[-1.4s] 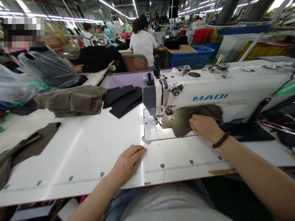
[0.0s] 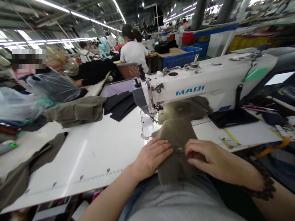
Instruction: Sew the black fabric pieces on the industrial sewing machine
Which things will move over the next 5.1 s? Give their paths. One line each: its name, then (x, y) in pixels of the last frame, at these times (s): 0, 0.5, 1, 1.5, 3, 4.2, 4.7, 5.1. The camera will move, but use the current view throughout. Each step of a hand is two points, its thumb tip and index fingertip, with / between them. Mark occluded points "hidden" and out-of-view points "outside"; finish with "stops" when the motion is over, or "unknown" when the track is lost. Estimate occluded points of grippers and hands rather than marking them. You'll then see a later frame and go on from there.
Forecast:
black and olive fabric piece: (176, 147) (149, 153) (148, 143) (143, 142) (140, 144) (140, 145) stops
left hand: (165, 158)/(175, 152) (128, 160)/(136, 154) (125, 147)/(129, 147) (120, 151)/(125, 150) (122, 153)/(125, 147) stops
right hand: (191, 158)/(187, 158) (182, 163)/(167, 159) (166, 137)/(167, 132) (162, 142)/(160, 142) (160, 141)/(158, 140) (159, 142)/(159, 141) (159, 142)/(159, 141) (160, 144)/(160, 141)

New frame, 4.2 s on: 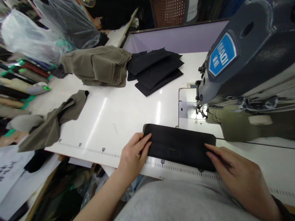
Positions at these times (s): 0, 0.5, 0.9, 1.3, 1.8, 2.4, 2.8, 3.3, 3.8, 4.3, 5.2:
black and olive fabric piece: (179, 146) (180, 147) (181, 147) (182, 148) (181, 147) (176, 141) (179, 139) (188, 114) (186, 108) (186, 106) (186, 103)
left hand: (148, 143)/(153, 135) (148, 141)/(152, 136) (148, 141)/(153, 135) (148, 141)/(152, 134) (148, 138)/(150, 134) (173, 149)/(166, 127) (168, 141)/(173, 132) (200, 127)/(191, 106) (199, 125)/(194, 110) (200, 124)/(196, 109) (195, 129)/(196, 124)
right hand: (212, 155)/(205, 148) (210, 155)/(204, 147) (211, 158)/(206, 148) (211, 160)/(207, 147) (208, 157)/(206, 147) (194, 158)/(183, 143) (197, 159)/(194, 144) (210, 139)/(202, 130) (208, 135)/(201, 125) (207, 134)/(202, 124) (208, 137)/(202, 128)

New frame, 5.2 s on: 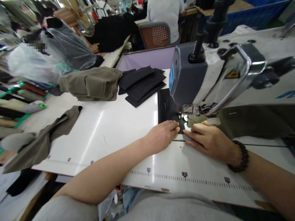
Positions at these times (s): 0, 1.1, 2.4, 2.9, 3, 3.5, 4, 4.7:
black and olive fabric piece: (169, 111) (167, 100) (154, 124) (153, 111) (153, 110) (153, 109) (164, 135) (169, 116)
left hand: (178, 135)/(179, 130) (177, 120)/(176, 117) (177, 139)/(180, 133) (176, 123)/(177, 122) (176, 121)/(176, 121) (165, 118)/(170, 112) (147, 127)/(145, 111) unknown
right hand: (188, 141)/(184, 134) (184, 135)/(182, 124) (186, 142)/(183, 132) (185, 137)/(183, 126) (185, 137)/(183, 126) (185, 137)/(183, 127) (189, 137)/(185, 130) (184, 139)/(181, 129)

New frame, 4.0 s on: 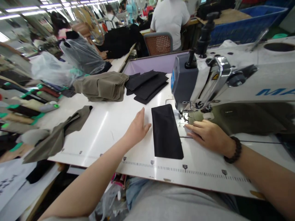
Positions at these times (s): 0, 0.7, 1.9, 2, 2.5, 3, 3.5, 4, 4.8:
black and olive fabric piece: (166, 131) (171, 115) (170, 108) (170, 107) (168, 100) (168, 98) (158, 114) (158, 123) (158, 110)
right hand: (189, 133)/(186, 127) (185, 135)/(182, 127) (185, 136)/(183, 130) (185, 135)/(183, 128) (184, 131)/(183, 123) (184, 130)/(182, 123) (186, 133)/(183, 126) (187, 143)/(184, 138) (185, 132)/(183, 124)

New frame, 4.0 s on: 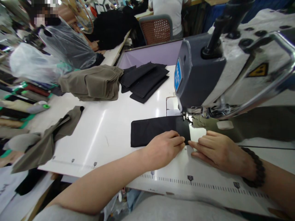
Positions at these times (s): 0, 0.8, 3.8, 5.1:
black and olive fabric piece: (159, 131) (157, 114) (142, 103) (142, 103)
black and olive fabric piece: (259, 125) (259, 125) (284, 134) (173, 153)
left hand: (184, 150)/(183, 145) (181, 128)/(182, 126) unknown
right hand: (194, 152)/(189, 144) (190, 137)/(187, 127) outside (204, 159)/(205, 149)

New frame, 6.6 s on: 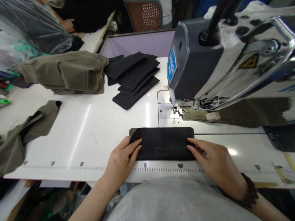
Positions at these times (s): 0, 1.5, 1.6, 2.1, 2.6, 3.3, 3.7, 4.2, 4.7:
black and olive fabric piece: (162, 144) (164, 146) (166, 147) (163, 142) (162, 131) (167, 111) (167, 110) (167, 106) (166, 103)
left hand: (139, 145)/(142, 139) (136, 142)/(138, 138) (139, 143)/(143, 138) (164, 153)/(153, 130) (157, 133)/(159, 123) (173, 126)/(171, 112) (172, 124)/(171, 111) (171, 123)/(171, 112) (173, 127)/(174, 124)

